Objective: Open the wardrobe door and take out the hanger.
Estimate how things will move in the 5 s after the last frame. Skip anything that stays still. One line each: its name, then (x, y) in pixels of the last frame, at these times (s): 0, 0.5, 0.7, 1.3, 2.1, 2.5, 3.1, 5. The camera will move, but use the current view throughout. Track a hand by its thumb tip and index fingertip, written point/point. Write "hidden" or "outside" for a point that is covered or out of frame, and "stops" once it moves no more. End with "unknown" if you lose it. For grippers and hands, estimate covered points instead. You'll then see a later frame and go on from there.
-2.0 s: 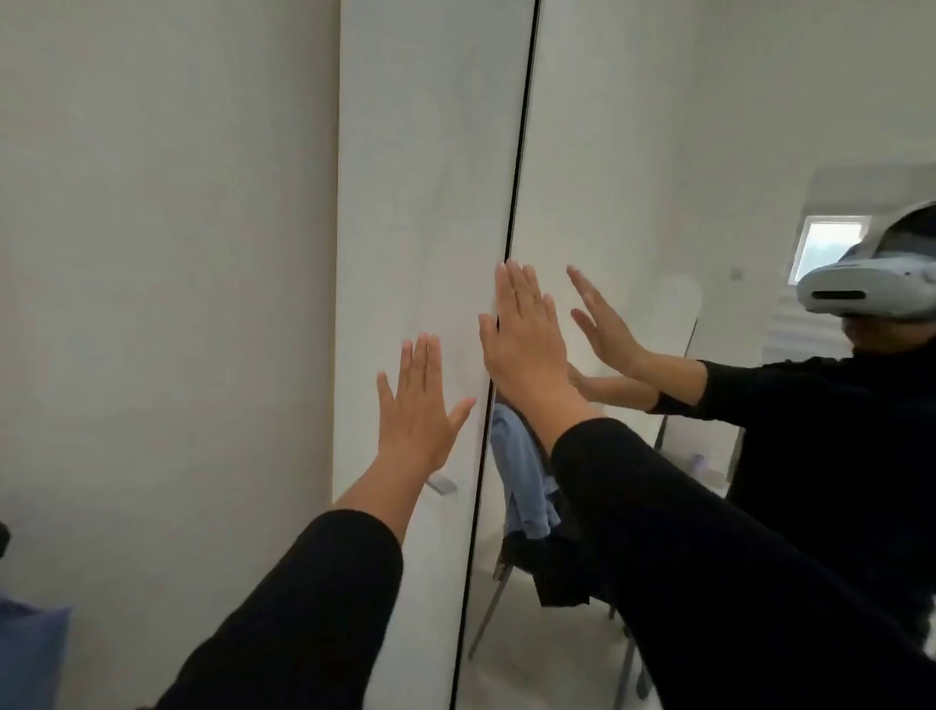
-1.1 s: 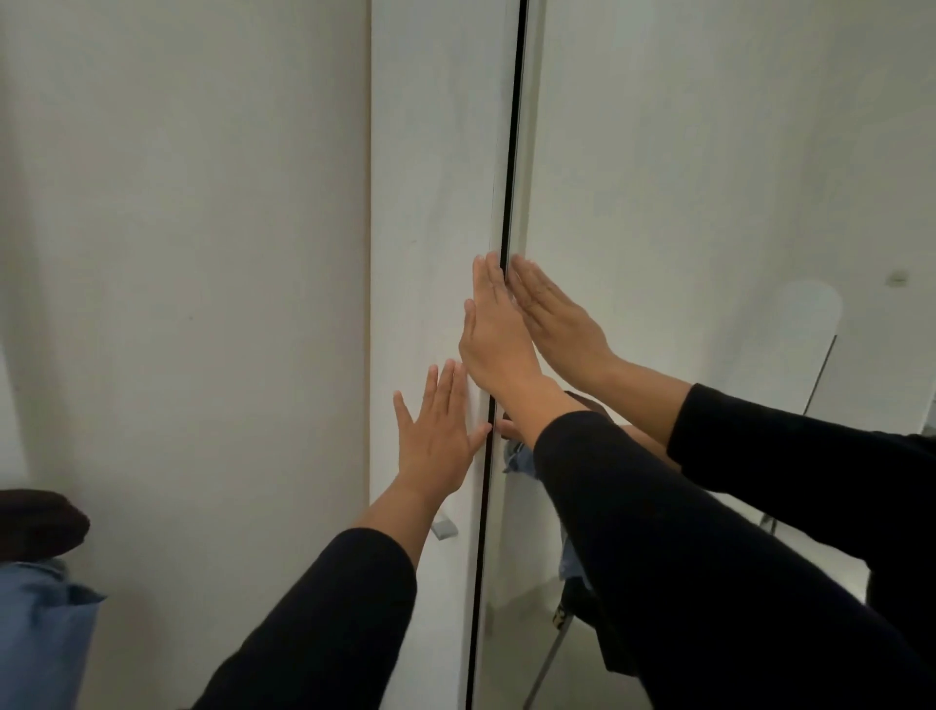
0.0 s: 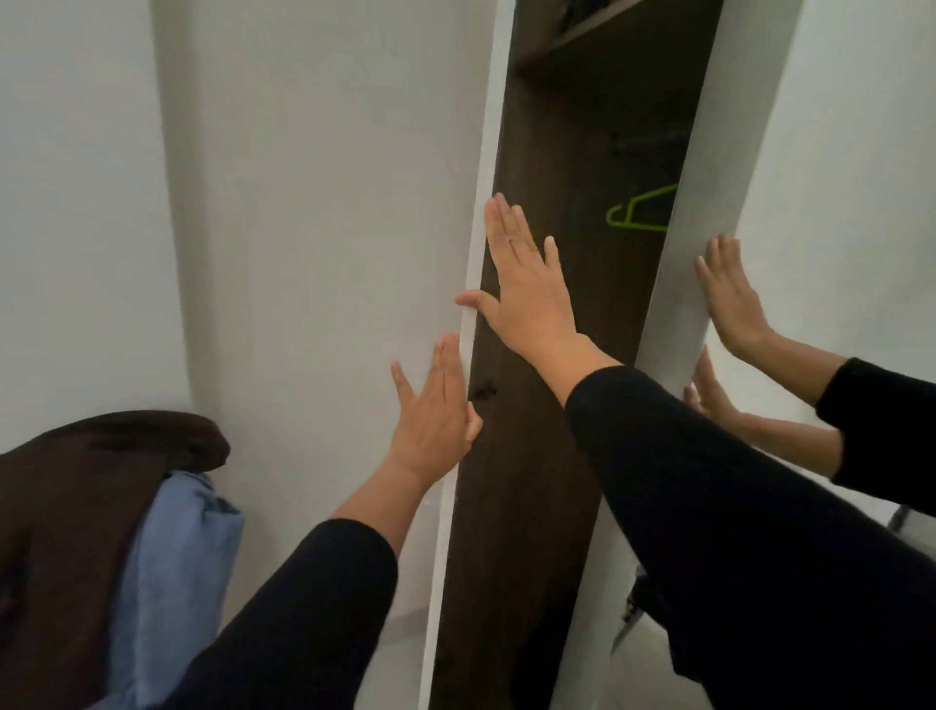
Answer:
white wardrobe door: (471, 329) (393, 323) (375, 293) (382, 275) (394, 276) (359, 279) (370, 382) (370, 382)
blue plastic hanger: hidden (620, 206) (620, 206) (620, 206) (620, 206) (620, 206) (620, 206) (624, 180)
left hand: (477, 408)/(454, 344) (331, 374)/(311, 317) (301, 354)/(271, 295) (280, 335)/(251, 280) (315, 313)/(282, 267) (383, 254)/(365, 214) (533, 209)/(524, 171) (596, 194)/(602, 187)
right hand: (459, 287)/(495, 199) (315, 261)/(332, 192) (295, 260)/(303, 199) (292, 255)/(293, 208) (320, 256)/(311, 218) (410, 224)/(415, 182) (573, 204)/(606, 164) (677, 191)/(701, 180)

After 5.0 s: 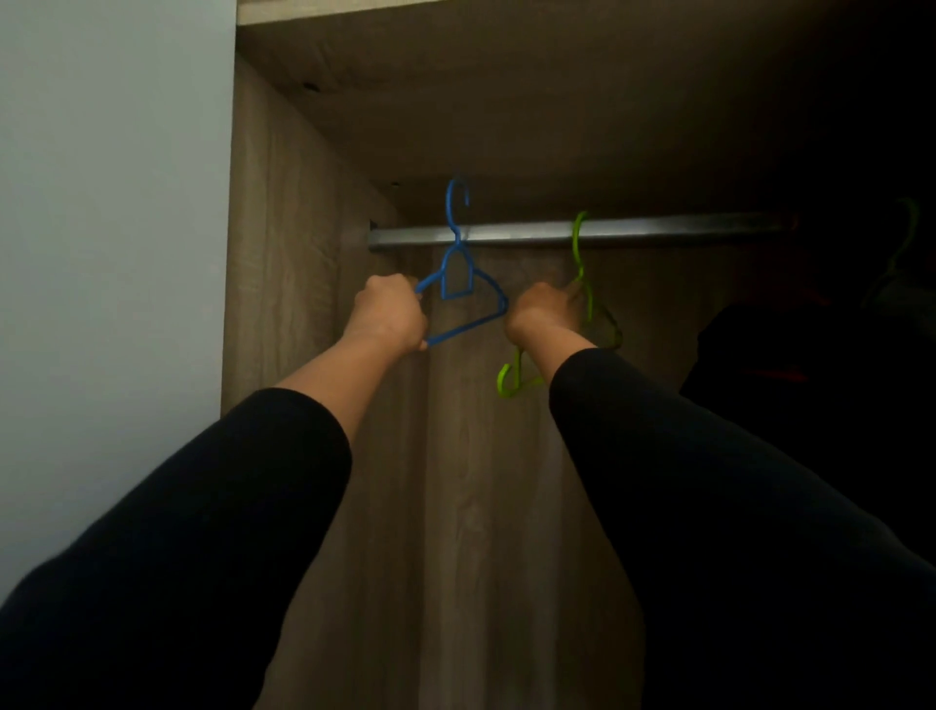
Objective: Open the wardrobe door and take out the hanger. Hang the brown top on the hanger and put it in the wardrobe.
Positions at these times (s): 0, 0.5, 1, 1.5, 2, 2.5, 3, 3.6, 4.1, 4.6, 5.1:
blue plastic hanger: (456, 290) (442, 303) (430, 307) (379, 345) hidden hidden hidden hidden hidden hidden hidden
left hand: (420, 310)/(418, 298) (390, 307)/(398, 301) (356, 298)/(365, 290) (214, 329)/(238, 330) unknown
right hand: (523, 309)/(536, 296) (477, 290)/(500, 235) (456, 309)/(460, 264) (399, 320)/(404, 297) unknown

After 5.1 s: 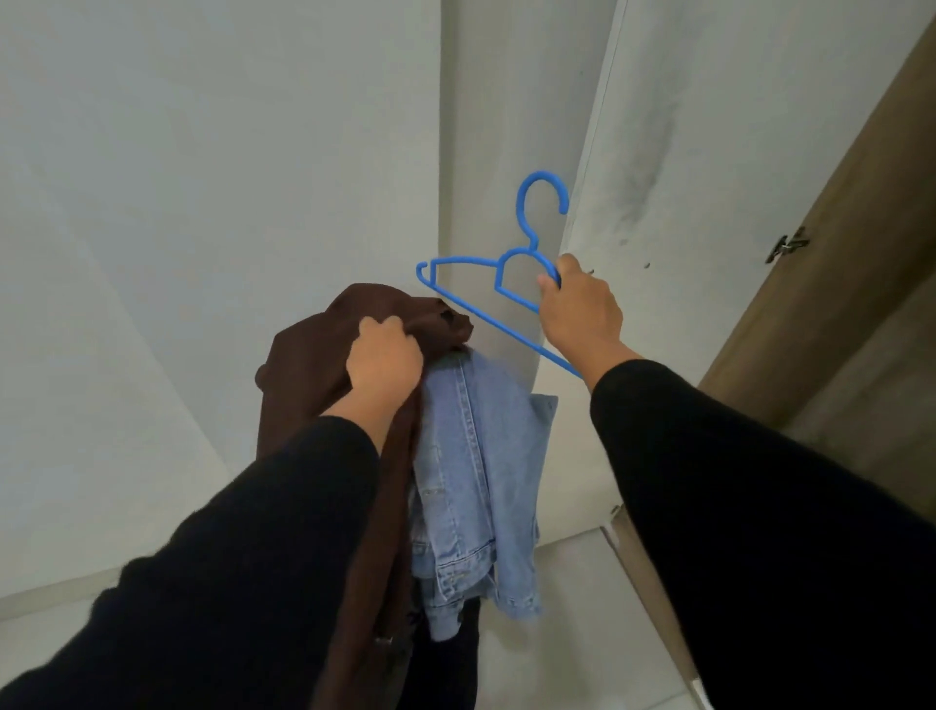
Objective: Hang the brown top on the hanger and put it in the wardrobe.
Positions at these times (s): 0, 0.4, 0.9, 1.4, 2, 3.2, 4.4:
blue plastic hanger: (524, 296) (476, 198) outside outside outside (182, 289) outside
brown long-sleeved top: (358, 439) (328, 471) (174, 528) (46, 637) outside outside outside
left hand: (402, 331)/(393, 325) (310, 220)/(308, 233) (148, 90)/(117, 126) (44, 270)/outside outside/(29, 165) outside outside
right hand: (549, 269)/(557, 276) (517, 183)/(509, 191) (375, 16)/(357, 30) (217, 44)/(203, 47) (166, 56)/(133, 56) (284, 270)/(307, 268) outside

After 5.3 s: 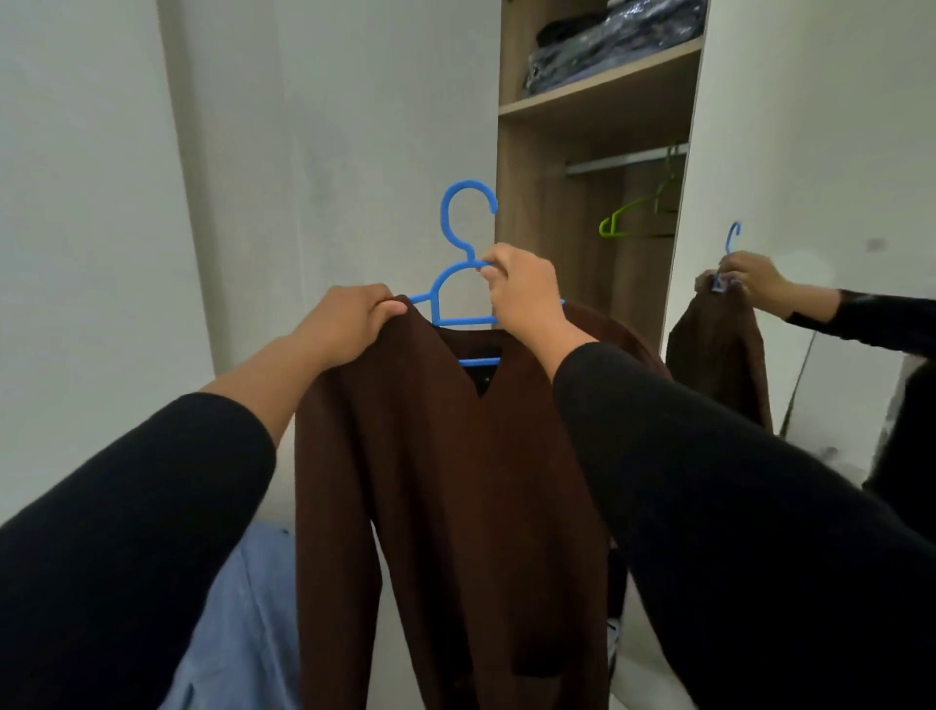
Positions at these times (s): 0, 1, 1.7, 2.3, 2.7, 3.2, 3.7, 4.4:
blue plastic hanger: (465, 315) (507, 243) (562, 203) (590, 201) (597, 209) (593, 214) (601, 202) (601, 202)
brown long-sleeved top: (468, 520) (490, 394) (567, 337) (608, 334) (621, 336) (616, 338) (621, 345) (621, 345)
left hand: (400, 297)/(392, 310) (481, 216)/(467, 220) (543, 189)/(530, 197) (571, 185)/(568, 187) (579, 195)/(576, 196) (575, 204)/(576, 203) (630, 193)/(627, 214) (615, 199)/(620, 205)
right hand: (490, 261)/(482, 265) (546, 226)/(553, 225) (603, 196)/(621, 188) (623, 203)/(640, 199) (631, 207)/(644, 205) (636, 211)/(646, 209) (637, 210)/(649, 205) (645, 219)/(658, 219)

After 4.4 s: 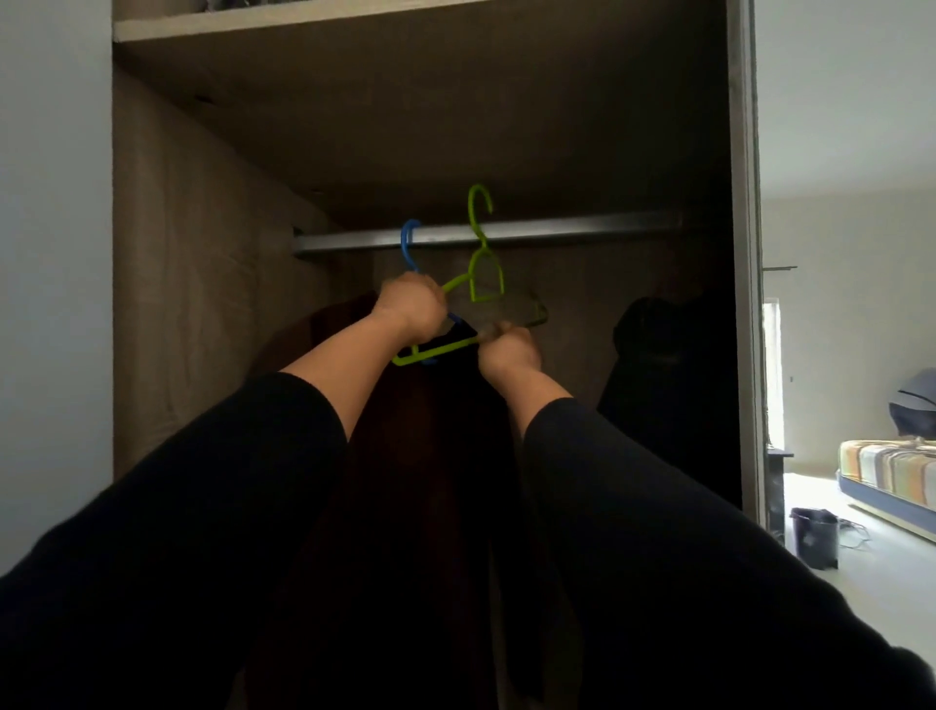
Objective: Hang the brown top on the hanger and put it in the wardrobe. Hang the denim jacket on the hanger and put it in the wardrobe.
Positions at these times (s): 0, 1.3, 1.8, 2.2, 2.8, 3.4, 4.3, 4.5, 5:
green plastic hanger: (483, 297) (170, 425) hidden hidden hidden hidden hidden hidden hidden
left hand: (432, 291)/(433, 303) outside unknown
right hand: (488, 331)/(498, 331) (241, 355)/(268, 379) unknown

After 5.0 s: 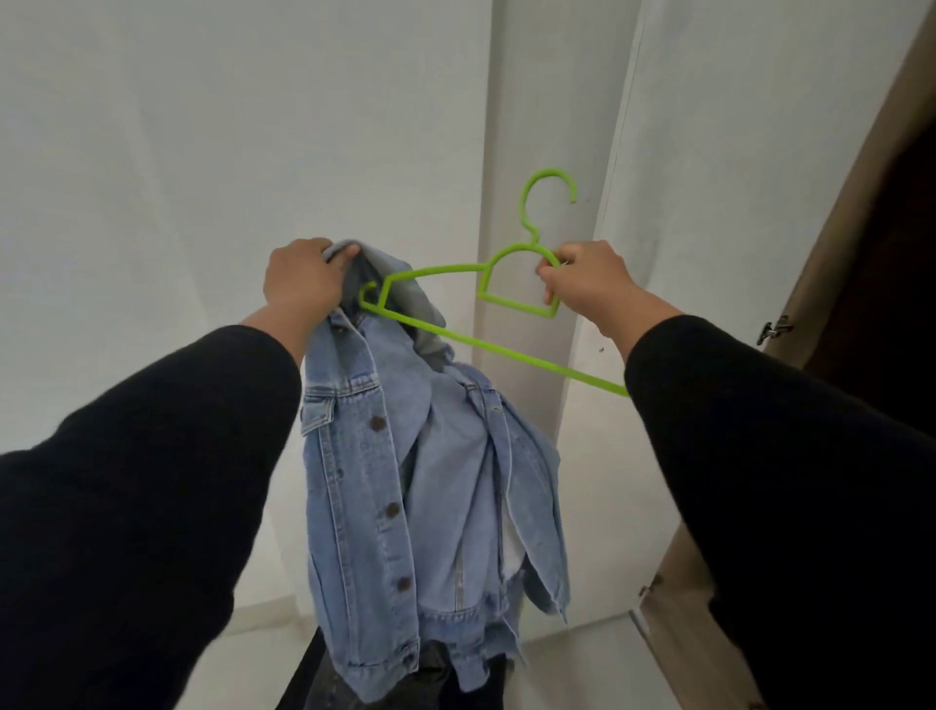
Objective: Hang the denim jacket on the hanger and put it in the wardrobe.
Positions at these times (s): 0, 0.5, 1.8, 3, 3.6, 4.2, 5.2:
green plastic hanger: (515, 300) (485, 328) (417, 344) (305, 305) (300, 287) (289, 302) (342, 164)
light blue denim jacket: (424, 476) (438, 486) (395, 489) (357, 463) (338, 463) (342, 474) (360, 402)
left hand: (354, 242)/(333, 272) (397, 230)/(381, 266) (406, 289)/(383, 285) (286, 252)/(272, 257) (275, 241)/(255, 250) (267, 259)/(249, 266) (324, 96)/(292, 83)
right hand: (546, 265)/(536, 277) (518, 303)/(516, 304) (468, 312)/(447, 326) (445, 354)/(452, 356) (446, 351)/(443, 352) (433, 354)/(466, 362) (344, 205)/(368, 233)

